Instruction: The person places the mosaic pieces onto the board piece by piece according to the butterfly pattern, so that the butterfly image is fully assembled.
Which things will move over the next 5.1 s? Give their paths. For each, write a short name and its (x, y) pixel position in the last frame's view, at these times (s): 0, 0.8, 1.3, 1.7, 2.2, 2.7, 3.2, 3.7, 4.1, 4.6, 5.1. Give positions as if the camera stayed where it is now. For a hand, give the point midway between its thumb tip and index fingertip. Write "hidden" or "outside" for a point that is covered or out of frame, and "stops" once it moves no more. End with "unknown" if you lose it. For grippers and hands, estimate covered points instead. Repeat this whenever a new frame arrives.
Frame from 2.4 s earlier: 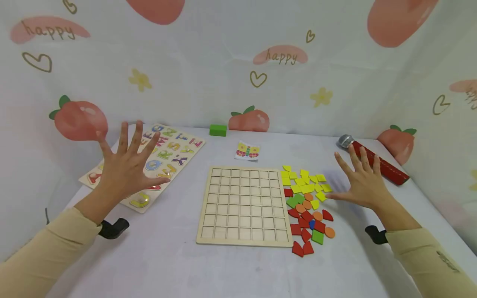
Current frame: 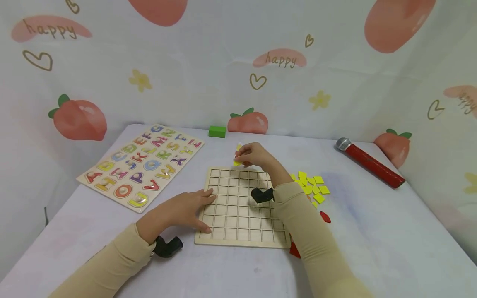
yellow rounded mosaic tile: (237, 163) (214, 182) stops
yellow square mosaic tile: (302, 175) (302, 175) (302, 175) (302, 175) (302, 175) (302, 175) (303, 174) (286, 170) (250, 170) (223, 179) (223, 180)
right hand: (233, 160) (209, 181) (218, 175) (262, 163) (300, 169) (301, 175) (302, 175) (284, 167) (249, 168) (222, 178) (223, 180)

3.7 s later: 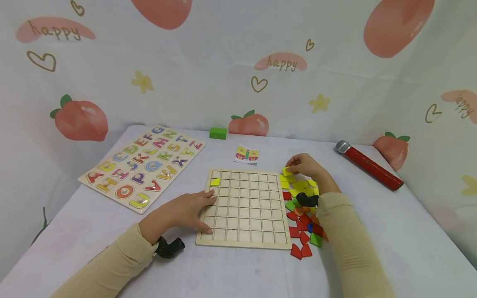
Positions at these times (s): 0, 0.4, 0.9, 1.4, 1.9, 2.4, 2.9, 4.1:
yellow square mosaic tile: (287, 171) (251, 171) (225, 180) stops
right hand: (285, 169) (249, 169) (223, 180) (224, 181) (253, 172) (299, 174) (312, 183) (307, 179)

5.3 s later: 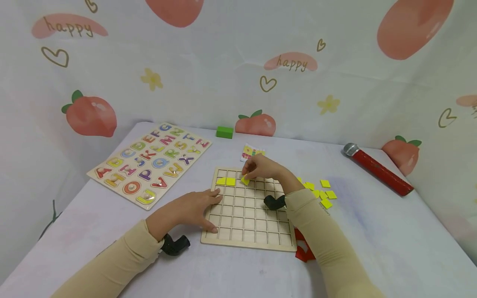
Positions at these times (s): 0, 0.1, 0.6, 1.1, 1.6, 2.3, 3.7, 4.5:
orange round mosaic tile: (313, 202) (313, 202) (313, 202) hidden hidden (313, 203) (279, 184) (250, 183)
right hand: (242, 178) (239, 179) (236, 182) (241, 179) (285, 183) (311, 203) (277, 183) (247, 184)

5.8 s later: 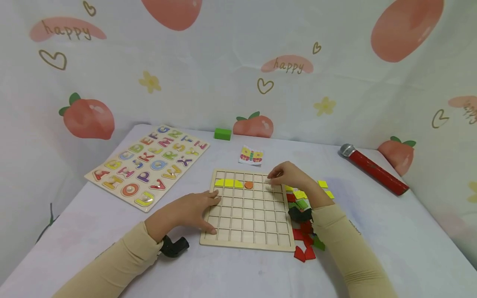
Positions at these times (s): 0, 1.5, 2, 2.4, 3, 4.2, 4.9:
yellow rounded mosaic tile: hidden (314, 192) (301, 182) (270, 181) (259, 187) stops
right hand: (267, 182) (312, 193) (299, 182) (269, 179) (257, 185) (292, 175) (295, 178)

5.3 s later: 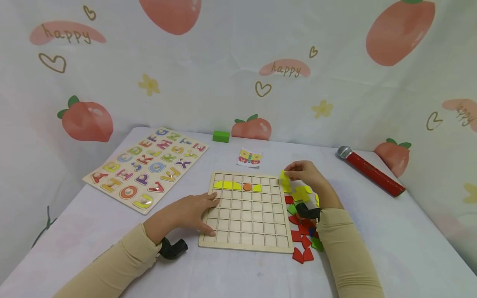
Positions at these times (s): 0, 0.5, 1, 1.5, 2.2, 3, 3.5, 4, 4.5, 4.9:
yellow square mosaic tile: (285, 175) (267, 187) stops
yellow rounded mosaic tile: hidden hidden hidden hidden (306, 188) (294, 184) (276, 188) stops
right hand: (284, 174) (267, 186) (266, 188) (284, 178) (307, 190) (291, 180) (275, 186) (272, 188) (273, 189) (283, 185)

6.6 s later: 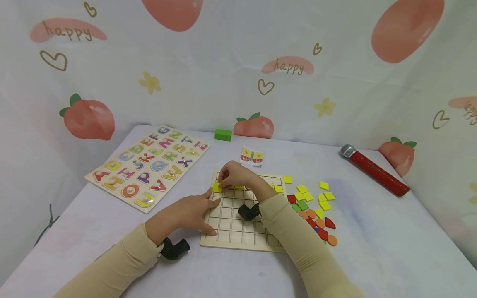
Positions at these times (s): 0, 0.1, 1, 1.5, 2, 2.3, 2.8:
orange round mosaic tile: (311, 214) (311, 214) (311, 214) (311, 213) (311, 213) (311, 213) (298, 200)
right hand: (217, 187) (217, 188) (220, 191) (263, 196) (303, 209) (308, 216) (293, 200)

